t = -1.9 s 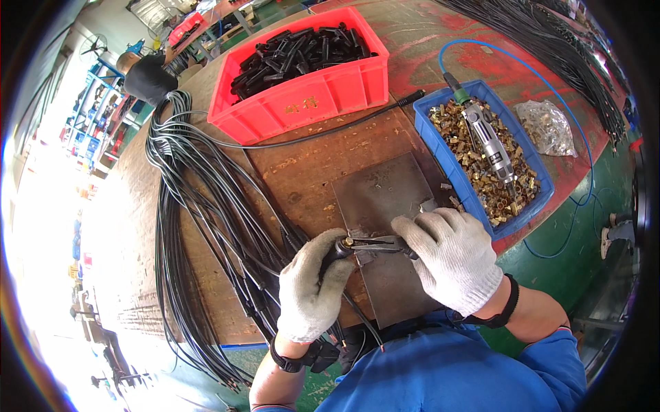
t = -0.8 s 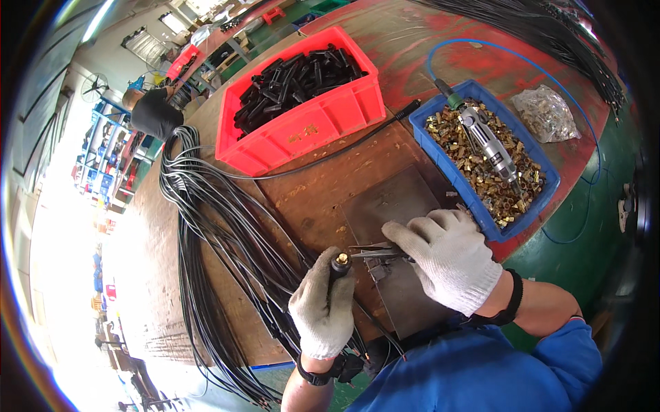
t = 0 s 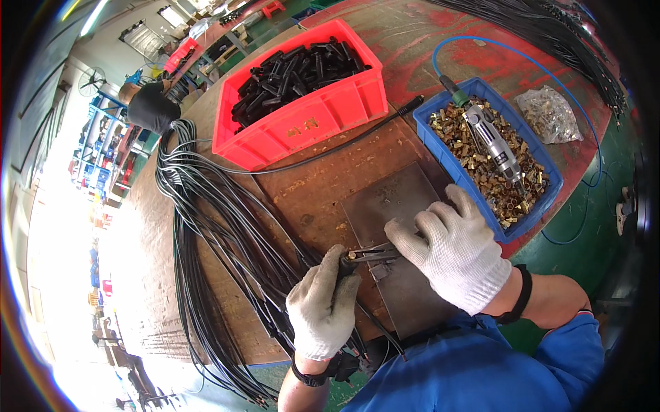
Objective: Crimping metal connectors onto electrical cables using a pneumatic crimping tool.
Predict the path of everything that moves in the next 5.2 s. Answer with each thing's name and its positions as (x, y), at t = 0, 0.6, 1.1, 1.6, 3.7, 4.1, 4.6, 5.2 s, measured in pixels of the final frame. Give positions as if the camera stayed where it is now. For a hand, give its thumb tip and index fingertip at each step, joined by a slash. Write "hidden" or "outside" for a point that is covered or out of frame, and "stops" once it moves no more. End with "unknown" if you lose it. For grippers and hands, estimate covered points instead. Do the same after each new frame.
pliers with dark and yellow handles: (388, 251) (377, 265) (373, 274) (376, 272) (493, 169) (502, 182) stops
black cable with plug end: (344, 266) (337, 269) (332, 274) (334, 274) (338, 182) stops
left hand: (351, 277)/(338, 248) (338, 281)/(331, 258) (333, 286)/(327, 266) (343, 285)/(330, 262) (280, 364)/(274, 348) (236, 392)/(229, 380) (214, 332)/(232, 321) (227, 300)/(237, 291)
right hand: (420, 245)/(397, 224) (401, 277)/(375, 248) (389, 287)/(366, 258) (392, 281)/(370, 251) (501, 175)/(499, 154) (373, 344)/(363, 330) (381, 350)/(370, 337) (303, 391)/(308, 377)

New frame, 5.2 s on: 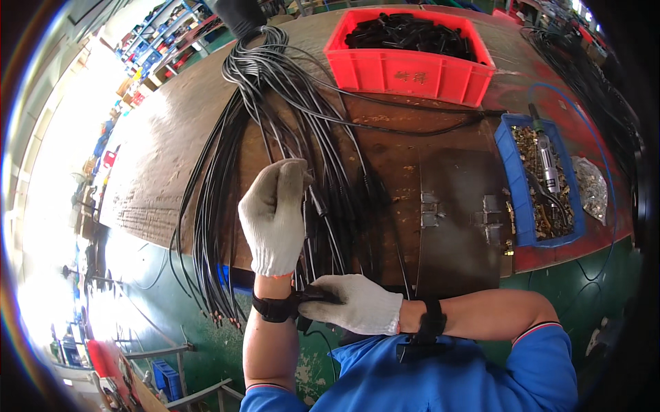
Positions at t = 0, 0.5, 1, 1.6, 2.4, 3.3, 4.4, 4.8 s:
black cable with stripped copper end: (398, 252) (398, 252) (398, 252) (399, 248) (406, 241) (414, 217) (418, 202) (424, 197)
left hand: (292, 166)/(300, 166) (325, 199)/(325, 190) (310, 274)/(308, 253) (371, 262)/(372, 248) (399, 250)/(418, 214) (396, 230)/(404, 216) (402, 214)/(409, 200) (406, 213)/(420, 194)
right hand: (301, 310)/(306, 300) (375, 294)/(376, 284) (373, 291)/(378, 281) (407, 277)/(407, 257) (421, 275)/(417, 248) (423, 231)/(429, 225) (573, 188)/(570, 180) (471, 200)/(464, 189)

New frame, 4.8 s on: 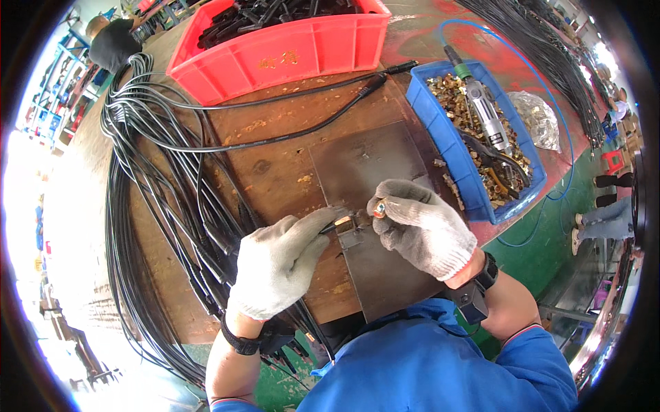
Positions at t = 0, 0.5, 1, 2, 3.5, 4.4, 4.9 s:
silver and green pneumatic tool: (481, 105) (481, 105) (481, 105) (481, 105) (481, 105) (480, 96) (574, 113)
brass connector: (379, 209) (359, 220) (358, 220) (343, 226) (344, 224) (341, 226) (348, 223)
left hand: (316, 243)/(325, 214) (315, 247)/(326, 217) (317, 248)/(327, 217) (325, 240)/(323, 229) (327, 235)/(327, 223) (321, 239)/(319, 227) (327, 236)/(326, 225)
right hand: (394, 201)/(382, 187) (376, 215)/(361, 205) (376, 214)/(360, 203) (355, 223)/(350, 214) (352, 218)/(348, 208) (484, 128)/(489, 116) (591, 74)/(562, 33)

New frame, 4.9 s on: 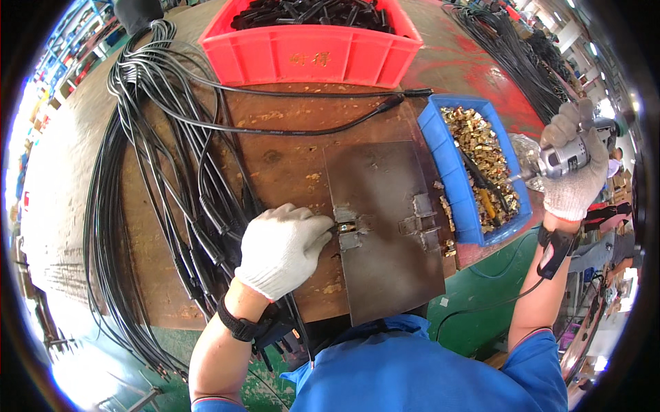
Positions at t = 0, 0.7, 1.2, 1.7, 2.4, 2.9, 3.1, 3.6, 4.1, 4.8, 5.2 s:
silver and green pneumatic tool: (567, 157) (431, 164) (412, 171) (409, 164) (404, 170) (464, 142) (511, 119) (498, 138) (492, 143) stops
black cable with stripped copper end: (334, 228) (334, 229) (332, 229) (332, 229) (332, 227) (331, 225) (329, 227) (331, 222) (350, 205) (347, 188) (359, 190)
brass connector: (346, 227) (345, 227) (343, 227) hidden hidden (343, 225) (343, 226) (346, 219) (360, 203) (415, 163) (421, 176)
black plug sleeve: hidden hidden hidden hidden hidden hidden hidden hidden hidden (265, 197) (296, 199)
left hand: (324, 235)/(324, 226) (322, 237)/(322, 226) (319, 237)/(319, 233) (319, 234)/(320, 228) (321, 235)/(321, 226) (320, 231)/(320, 222) (325, 234)/(323, 224) (326, 232)/(322, 218) (345, 218)/(340, 205) (274, 220)/(265, 167) (294, 215)/(294, 180)
right hand: (588, 126)/(570, 89) (380, 182)/(382, 131) (341, 218)/(348, 164) (326, 225)/(339, 193) (321, 224)/(332, 200) (367, 176)/(374, 138) (508, 70)/(492, 70) (484, 133)/(490, 130) (366, 203)/(351, 200) (428, 150)/(409, 154) (429, 179)/(416, 166)

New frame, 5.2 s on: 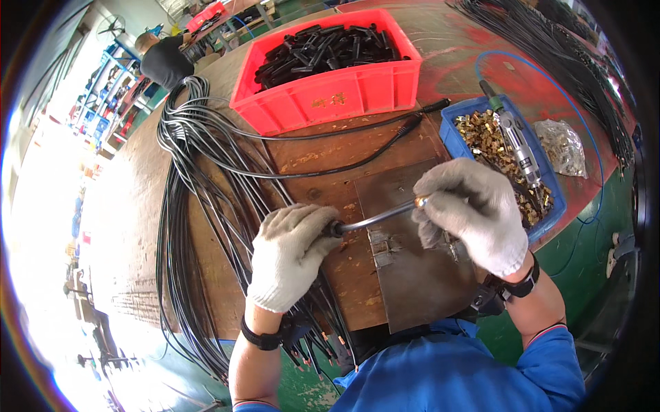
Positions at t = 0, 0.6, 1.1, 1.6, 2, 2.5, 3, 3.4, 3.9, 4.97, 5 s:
black cable with stripped copper end: (377, 217) (379, 242) (382, 265) (384, 248) (341, 187) (321, 179) (318, 184) (300, 248) (305, 247) (344, 174) (344, 174)
brass connector: (422, 201) (407, 238) (399, 263) (398, 242) hidden hidden hidden (393, 251) (366, 284) hidden hidden
black plug sleeve: (333, 229) (347, 247) (363, 264) (375, 247) (384, 171) (377, 195) (368, 221) (361, 244) (362, 276) (414, 133) (414, 133)
left hand: (333, 241)/(329, 213) (355, 262)/(354, 231) (376, 281)/(379, 245) (370, 262)/(382, 218) (367, 217)/(351, 210) (363, 160)/(379, 181) (367, 177)/(376, 169) (293, 207)/(345, 209) (326, 228)/(368, 229) (184, 279)/(209, 274) (188, 280)/(214, 274)
right hand: (427, 204)/(418, 192) (418, 251)/(414, 232) (410, 273)/(406, 259) (409, 242)/(398, 230) (417, 149)/(413, 180) (397, 141)/(359, 168) (360, 171)/(351, 183) (371, 278)/(371, 231) (360, 300)/(358, 268) (326, 300)/(343, 289) (324, 301)/(343, 290)

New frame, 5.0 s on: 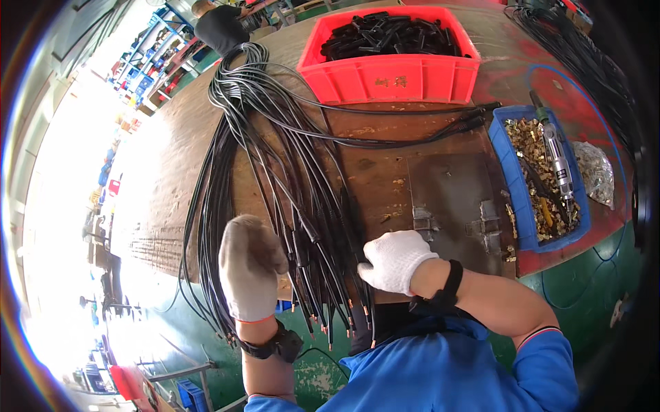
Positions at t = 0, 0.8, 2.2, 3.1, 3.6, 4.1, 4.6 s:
black cable with stripped copper end: (363, 280) (378, 258) (403, 220) (406, 218) (406, 219) (410, 219) (408, 226)
brass connector: hidden hidden (489, 188) (432, 211) (432, 213) (426, 215) (417, 226)
left hand: (230, 222)/(257, 221) (351, 259)/(353, 241) (388, 230)/(397, 213) (394, 228)/(402, 209) (395, 229)/(403, 209) (398, 228)/(405, 212) (401, 232)/(401, 225)
right hand: (356, 270)/(374, 264) (403, 273)/(406, 268) (495, 181)/(483, 188) (446, 202)/(432, 200) (444, 202)/(429, 203) (437, 208)/(429, 206) (427, 222)/(427, 217)

